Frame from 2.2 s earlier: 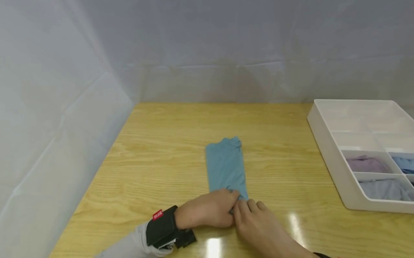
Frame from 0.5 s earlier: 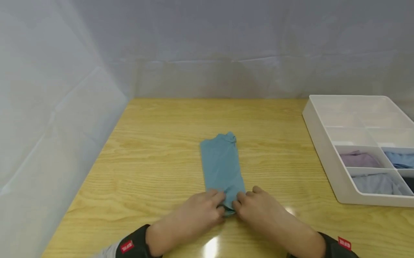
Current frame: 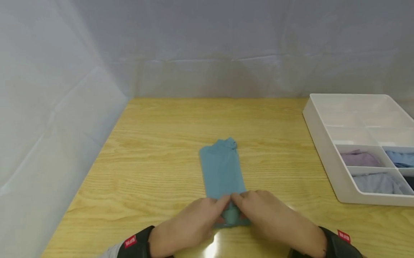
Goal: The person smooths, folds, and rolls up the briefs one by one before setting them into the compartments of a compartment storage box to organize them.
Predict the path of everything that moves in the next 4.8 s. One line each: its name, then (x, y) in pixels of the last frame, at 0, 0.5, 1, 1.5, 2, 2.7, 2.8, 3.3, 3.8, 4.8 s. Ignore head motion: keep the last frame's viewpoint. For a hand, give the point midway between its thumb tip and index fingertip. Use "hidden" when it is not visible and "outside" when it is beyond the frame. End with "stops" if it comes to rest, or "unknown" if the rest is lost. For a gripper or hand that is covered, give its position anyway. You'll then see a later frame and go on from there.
teal blue briefs: (223, 181) (222, 181) (222, 180) (228, 182) (230, 182) (228, 184) (228, 185) (234, 183) stops
left hand: (217, 212) (216, 210) (213, 210) (215, 211) (212, 201) (219, 211) (219, 213) (213, 203) (213, 199) (217, 196)
right hand: (235, 209) (235, 203) (239, 208) (237, 210) (240, 203) (239, 199) (239, 201) (234, 205) (233, 191) (237, 187)

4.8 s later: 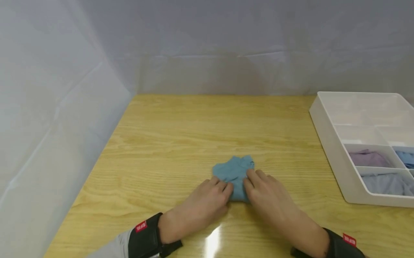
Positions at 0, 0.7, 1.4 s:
teal blue briefs: (236, 180) (234, 196) (235, 206)
right hand: (242, 185) (233, 190) (236, 195)

